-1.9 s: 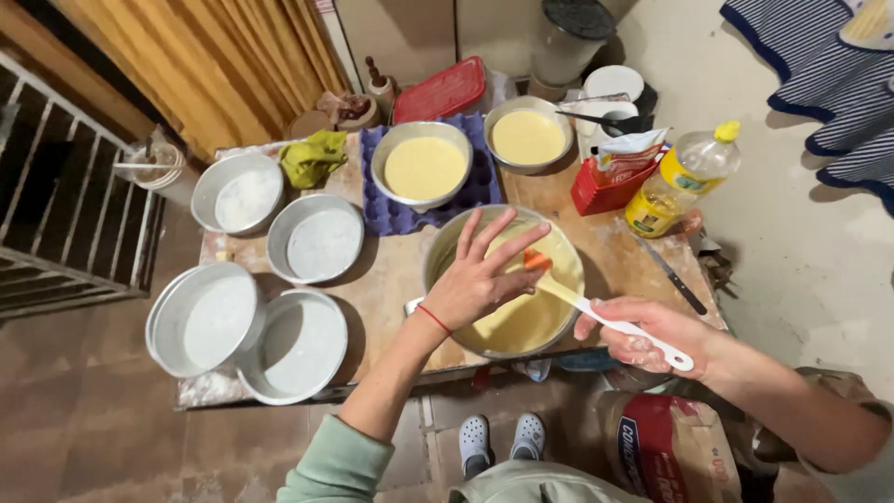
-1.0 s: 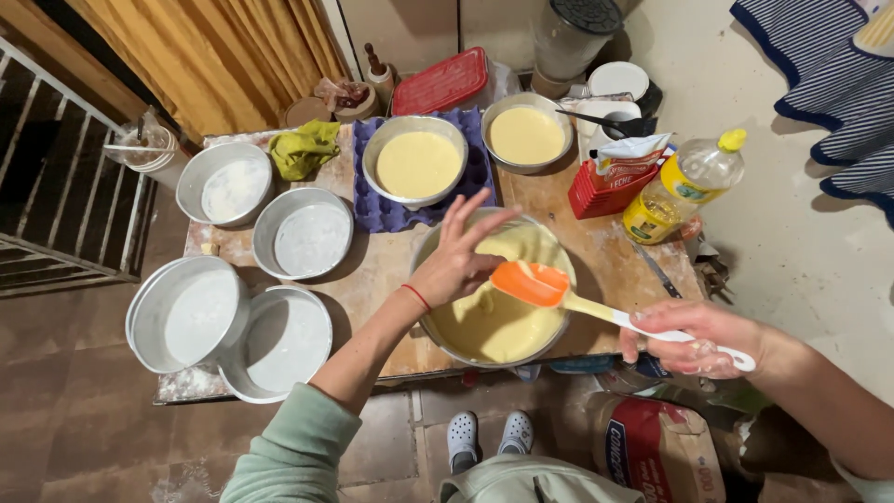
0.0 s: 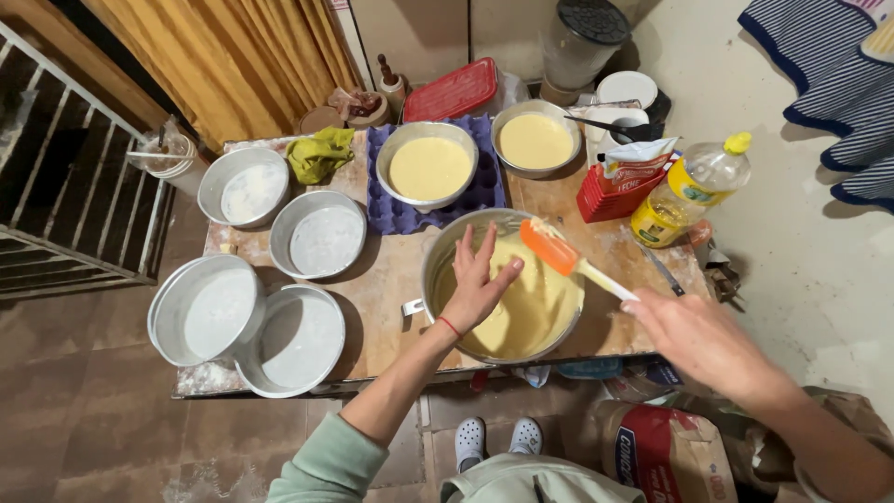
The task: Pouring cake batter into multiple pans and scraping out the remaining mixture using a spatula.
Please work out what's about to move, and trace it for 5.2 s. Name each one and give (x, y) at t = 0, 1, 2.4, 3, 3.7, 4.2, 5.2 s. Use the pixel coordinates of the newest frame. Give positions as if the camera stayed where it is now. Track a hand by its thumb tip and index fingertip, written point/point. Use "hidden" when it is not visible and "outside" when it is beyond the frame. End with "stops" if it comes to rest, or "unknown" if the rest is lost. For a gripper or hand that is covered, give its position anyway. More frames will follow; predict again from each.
orange spatula with white handle: (594, 274) (573, 289) (578, 263) (572, 285) (587, 278) (564, 286) (648, 238)
left hand: (520, 268)/(493, 225) (510, 268)/(514, 257) (469, 240)/(517, 257) (525, 293)/(521, 262) (469, 240)/(489, 237) (450, 243)/(519, 255) (460, 263)/(476, 248)
right hand: (632, 305)/(636, 307) (610, 316)/(618, 315) (614, 297)/(614, 297) (608, 321)/(619, 323) (625, 311)/(626, 310) (597, 316)/(606, 322) (707, 239)/(680, 224)

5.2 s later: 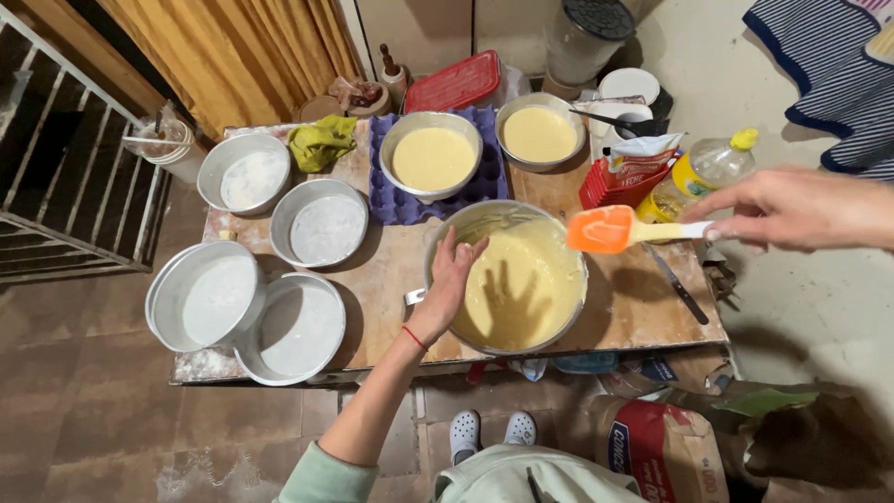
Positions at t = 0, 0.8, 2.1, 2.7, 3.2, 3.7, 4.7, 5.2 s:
orange spatula with white handle: (654, 232) (619, 254) (431, 199) (521, 221) (815, 391) (813, 425) outside outside
round flour-dusted cake pan: (243, 173) (243, 173) (266, 180) (390, 130) (702, 289) (624, 302) (678, 317) (678, 317)
left hand: (466, 253)/(480, 239) (366, 218)/(351, 190) (232, 195)/(201, 173) (335, 112)/(325, 56) (635, 229)/(659, 185) (610, 247)/(634, 220) outside outside
right hand: (713, 234)/(686, 219) (659, 267)/(624, 272) (459, 215)/(452, 221) (554, 257)/(533, 257) (856, 455)/(806, 431) (849, 481)/(807, 464) outside outside

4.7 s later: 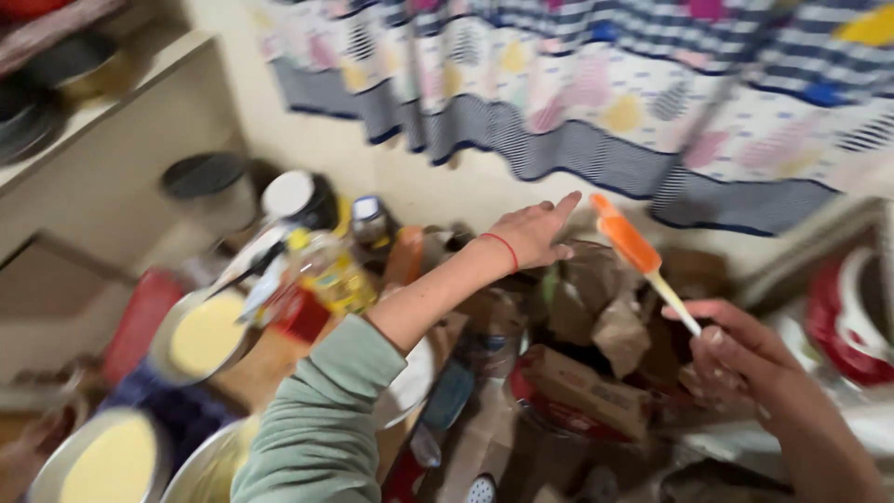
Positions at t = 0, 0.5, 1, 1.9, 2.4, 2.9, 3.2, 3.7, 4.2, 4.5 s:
orange spatula with white handle: (659, 284) outside outside outside (291, 294) outside outside outside outside outside
round cake pan with batter: hidden outside outside (843, 216) (243, 497) outside outside outside outside outside
left hand: (567, 257)/(574, 193) outside outside (766, 192)/(708, 159) outside outside outside outside outside outside
right hand: (709, 336)/(674, 316) outside outside outside (342, 347)/(326, 306) outside outside outside outside (53, 486)/(38, 472)

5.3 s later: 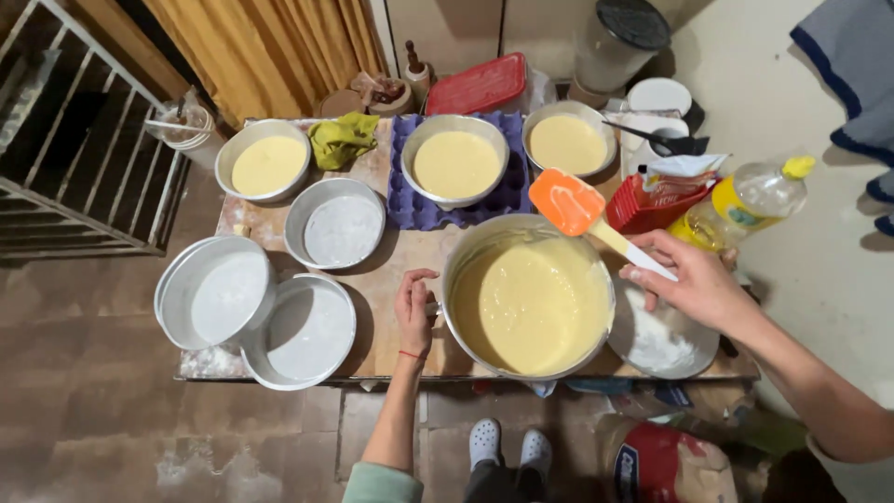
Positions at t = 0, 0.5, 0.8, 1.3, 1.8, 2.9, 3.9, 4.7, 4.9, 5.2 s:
orange spatula with white handle: (612, 238) (659, 272) (688, 307) (709, 288) (744, 307) (692, 341) (743, 320) (775, 321) (743, 310) (772, 303)
large metal mixing pot: (528, 298) (550, 297) (608, 291) (756, 320) (757, 316) (700, 298) (689, 293) (686, 293) (691, 293) (683, 292)
left hand: (420, 281)/(435, 278) (421, 251)/(455, 260) (499, 196)/(508, 211) (739, 236)/(694, 220) (761, 264)/(724, 217) (733, 259)/(693, 209) (727, 248)/(672, 210) (726, 247)/(681, 203) (731, 249)/(691, 200) (721, 246)/(673, 204)
right hand: (629, 277)/(624, 255) (680, 311)/(675, 286) (723, 343)/(713, 310) (770, 319)/(728, 289) (813, 328)/(753, 308) (745, 360)/(709, 341) (804, 349)/(751, 323) (842, 345)/(774, 317) (810, 344)/(755, 309) (847, 336)/(783, 306)

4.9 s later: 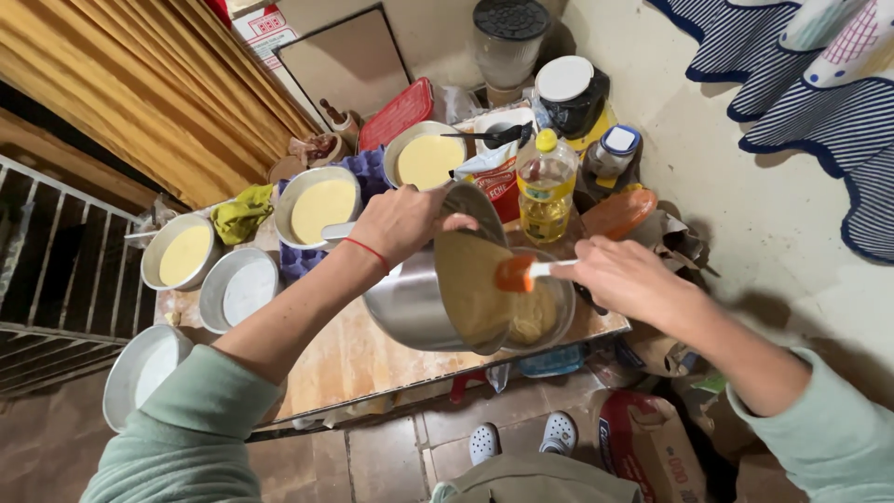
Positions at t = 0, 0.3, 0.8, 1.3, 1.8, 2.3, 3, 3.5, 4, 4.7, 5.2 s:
orange spatula with white handle: (548, 267) (573, 254) (593, 261) (557, 264) (583, 290) (591, 291) (599, 264) (470, 257) (418, 313) stops
large metal mixing pot: (444, 272) (443, 273) (436, 274) (442, 268) (417, 267) (377, 293) (403, 292) (411, 288) (383, 285) stops
round flour-dusted cake pan: (534, 300) (534, 300) (534, 300) (534, 300) (534, 300) (534, 300) (534, 300) (534, 300) (534, 300) (528, 294) (678, 315)
left hand: (473, 225)/(450, 191) (469, 224)/(439, 197) (443, 222)/(419, 172) (441, 217)/(410, 163) (349, 215)/(324, 188) (261, 295)/(268, 268) (274, 322)/(304, 285) (302, 312)/(327, 286) (290, 296)/(280, 253) (484, 282)/(496, 219) (628, 278)/(640, 214)
right hand: (602, 282)/(553, 264) (631, 266)/(581, 254) (641, 268)/(602, 254) (601, 269)/(567, 257) (631, 293)/(591, 278) (633, 295)/(613, 287) (635, 276)/(627, 267) (515, 268)/(492, 249) (482, 290)/(467, 283) (580, 306)/(592, 288) (766, 355)/(772, 332)

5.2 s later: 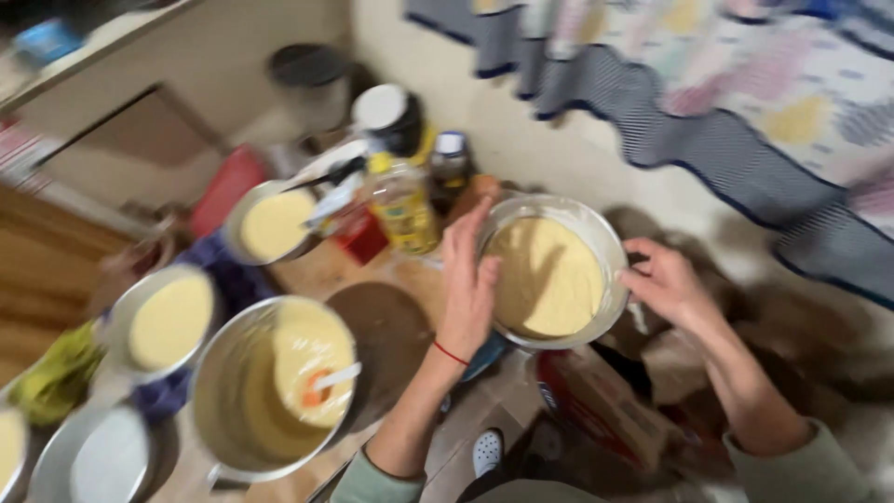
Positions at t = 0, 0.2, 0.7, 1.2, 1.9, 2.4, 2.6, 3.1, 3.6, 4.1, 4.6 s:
round flour-dusted cake pan: (550, 272) (705, 294) outside outside outside outside outside outside outside (478, 311) (266, 341)
left hand: (496, 262)/(483, 204) (638, 246)/(626, 196) outside outside outside outside outside outside (885, 276)/(861, 245) (334, 462)/(358, 365) outside
right hand: (621, 273)/(617, 254) (803, 311)/(801, 283) outside outside outside outside outside outside outside (555, 268)/(537, 234) (296, 299)/(274, 273)

